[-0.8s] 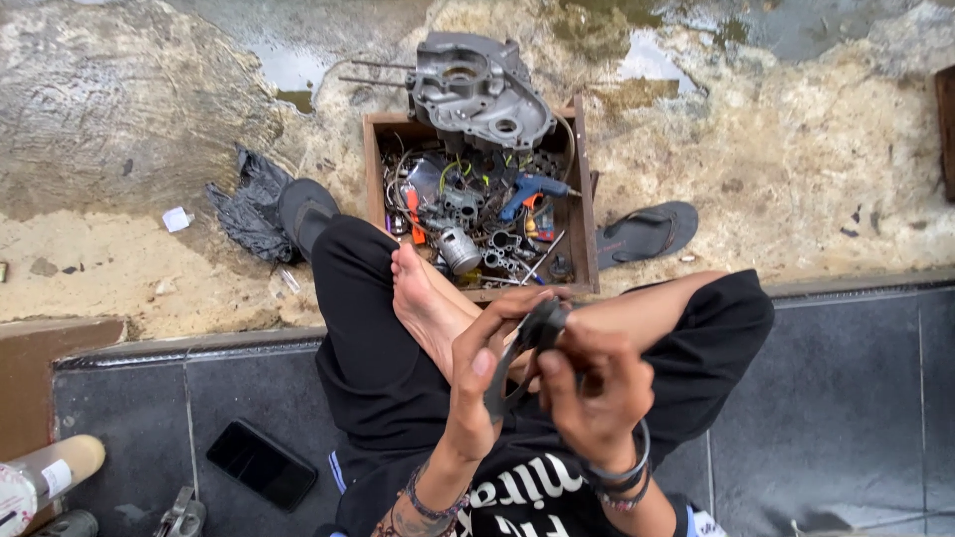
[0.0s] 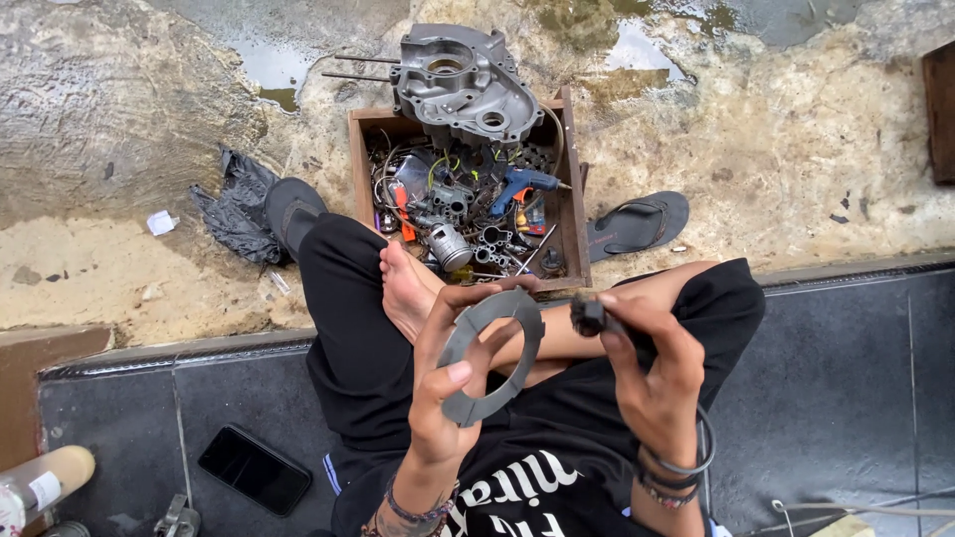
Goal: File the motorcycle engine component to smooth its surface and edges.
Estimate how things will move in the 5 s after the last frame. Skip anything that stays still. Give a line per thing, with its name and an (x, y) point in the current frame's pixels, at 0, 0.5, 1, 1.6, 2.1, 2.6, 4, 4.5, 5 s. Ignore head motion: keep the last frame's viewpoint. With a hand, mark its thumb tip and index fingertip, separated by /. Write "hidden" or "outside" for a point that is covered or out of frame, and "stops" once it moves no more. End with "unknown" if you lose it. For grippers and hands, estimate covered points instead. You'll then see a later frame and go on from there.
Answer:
flat grey metal ring plate: (489, 358) (499, 361) (478, 357) (482, 404) (470, 443) outside (509, 289) (460, 282) (510, 252)
black-handled wire brush: (609, 327) (583, 324) (598, 343) (603, 364) (598, 426) (637, 520) (633, 268) (481, 172) (609, 132)
left hand: (473, 365)/(499, 297) (488, 379)/(514, 312) (444, 367)/(481, 297) (453, 438)/(480, 343) (425, 472)/(470, 365) outside/(468, 482) (433, 272)/(501, 290) (379, 273)/(467, 242) (448, 235)/(523, 195)
right hand: (610, 330)/(613, 304) (570, 321)/(567, 318) (570, 373)/(579, 342) (516, 407)/(547, 381) (539, 434)/(560, 417) outside/(605, 518) (547, 302)/(578, 308) (436, 257)/(460, 197) (518, 215)/(552, 158)

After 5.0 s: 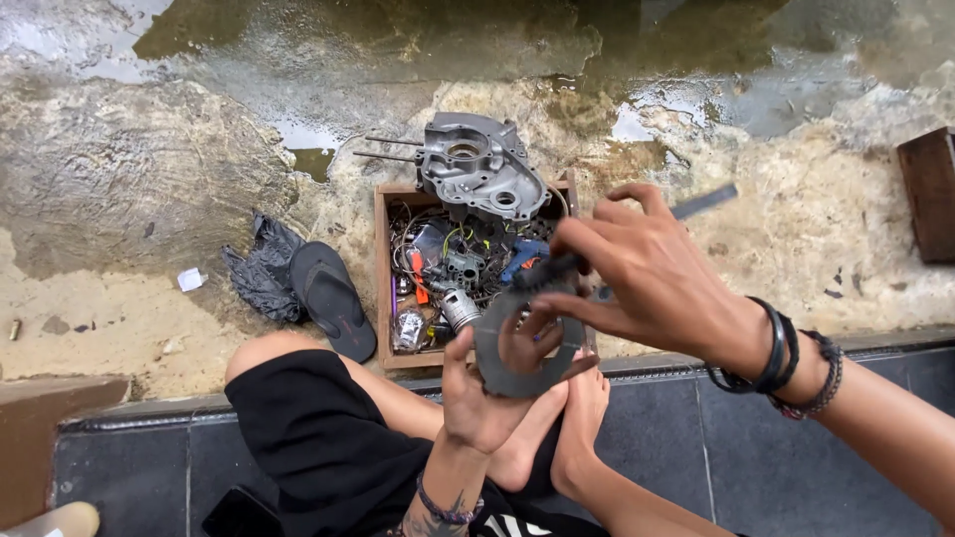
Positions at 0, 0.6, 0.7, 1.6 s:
flat grey metal ring plate: (527, 340) (516, 377) (529, 370) (508, 361)
black-handled wire brush: (615, 243) (582, 268) (600, 230) (579, 309)
left hand: (473, 323)/(539, 290) (476, 349)/(556, 340) (480, 350)/(555, 330) (465, 373)/(514, 297)
right hand: (535, 310)/(566, 261) (504, 406)/(516, 338) (525, 346)/(544, 288) (510, 448)/(537, 378)

